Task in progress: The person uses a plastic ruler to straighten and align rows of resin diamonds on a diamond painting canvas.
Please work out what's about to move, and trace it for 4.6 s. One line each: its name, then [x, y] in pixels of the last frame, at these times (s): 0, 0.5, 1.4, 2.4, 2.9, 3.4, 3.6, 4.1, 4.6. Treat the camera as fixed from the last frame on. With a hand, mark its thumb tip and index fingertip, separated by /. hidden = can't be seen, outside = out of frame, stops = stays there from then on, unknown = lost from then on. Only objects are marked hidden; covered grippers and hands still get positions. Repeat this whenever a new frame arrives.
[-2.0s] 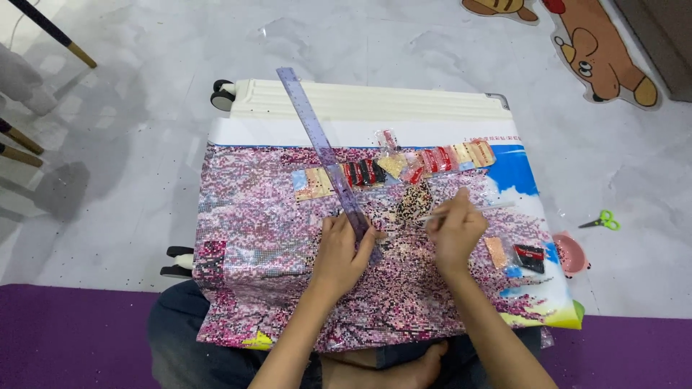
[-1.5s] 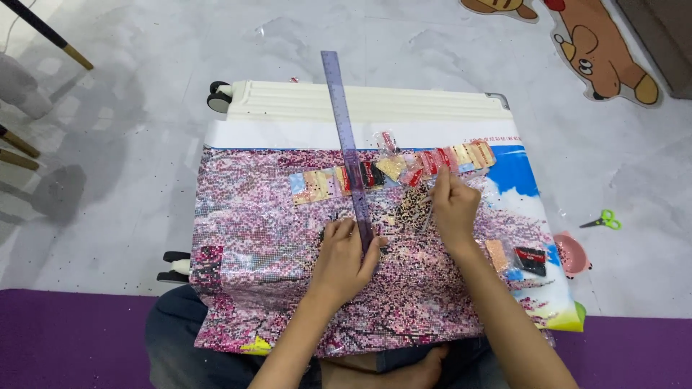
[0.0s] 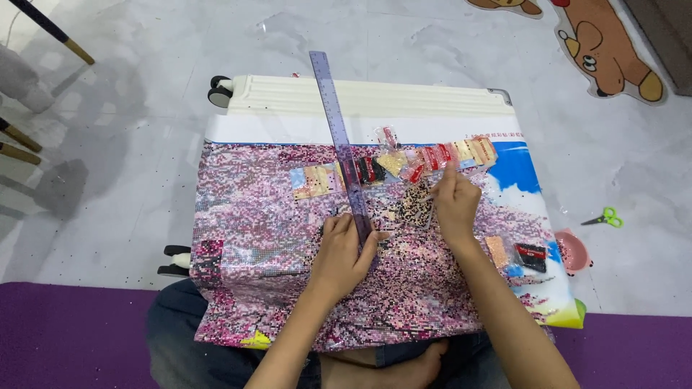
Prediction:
translucent purple ruler: [344, 157] [341, 158] [341, 158] [322, 147] [325, 148] [328, 147] [325, 145] [348, 161] [348, 157]
thin white applicator pen: [429, 210] [454, 178] [452, 178] [422, 214] [423, 212] [418, 215] [420, 215] [497, 199] [465, 178]
left hand: [379, 234]/[371, 235] [377, 234]/[372, 235] [375, 234]/[372, 239] [376, 221]/[373, 221] [377, 223]/[373, 222] [377, 222]/[374, 221] [376, 219]/[374, 221] [373, 237]/[372, 243] [377, 237]/[372, 241]
right hand: [449, 167]/[432, 192] [437, 169]/[426, 198] [438, 171]/[427, 198] [397, 203]/[396, 232] [400, 205]/[395, 231] [395, 207]/[393, 229] [399, 207]/[396, 231] [490, 178]/[460, 200] [446, 164]/[433, 190]

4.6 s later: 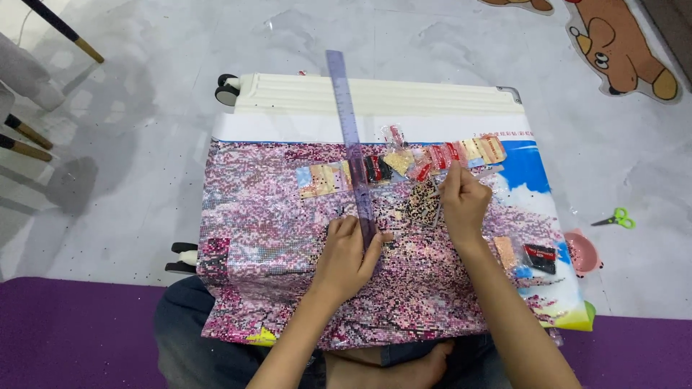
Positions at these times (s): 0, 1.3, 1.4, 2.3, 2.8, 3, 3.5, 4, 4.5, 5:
translucent purple ruler: [354, 157] [351, 155] [345, 161] [332, 162] [333, 161] [328, 164] [312, 146] [329, 146] stops
thin white applicator pen: [471, 178] [463, 176] [463, 178] [467, 178] [468, 178] [480, 182] [468, 205] [432, 213] [427, 225] [418, 237]
left hand: [382, 238]/[376, 242] [379, 234]/[373, 241] [377, 233]/[372, 239] [372, 230]/[371, 233] [373, 230]/[372, 233] [370, 229]/[372, 231] [380, 222]/[377, 219] [386, 230]/[381, 224] stops
right hand: [452, 164]/[438, 191] [448, 166]/[436, 195] [446, 167]/[435, 195] [451, 167]/[438, 195] [451, 165]/[438, 193] [473, 164]/[452, 188] [461, 184]/[447, 206] [408, 208]/[404, 238] [404, 214]/[402, 239] [398, 221]/[403, 246]

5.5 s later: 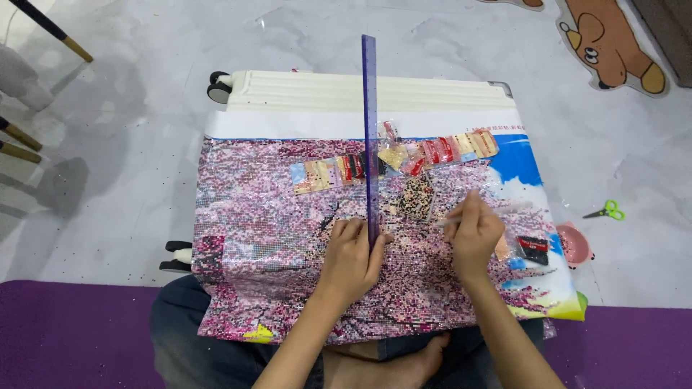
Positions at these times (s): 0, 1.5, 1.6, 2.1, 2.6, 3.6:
translucent purple ruler: [372, 149] [362, 143] [362, 142] [350, 144] [311, 143] [325, 141]
thin white applicator pen: [483, 212] [457, 177] [452, 178] [480, 177] [432, 205] [415, 209]
left hand: [386, 236]/[386, 240] [383, 232]/[384, 237] [383, 231]/[384, 237] [379, 230]/[383, 234] [378, 213]/[378, 211] [378, 214]/[375, 210]
right hand: [470, 191]/[446, 213] [441, 166]/[436, 195] [433, 167]/[431, 193] [473, 159]/[452, 183] [406, 193]/[400, 223] [393, 200]/[392, 223]

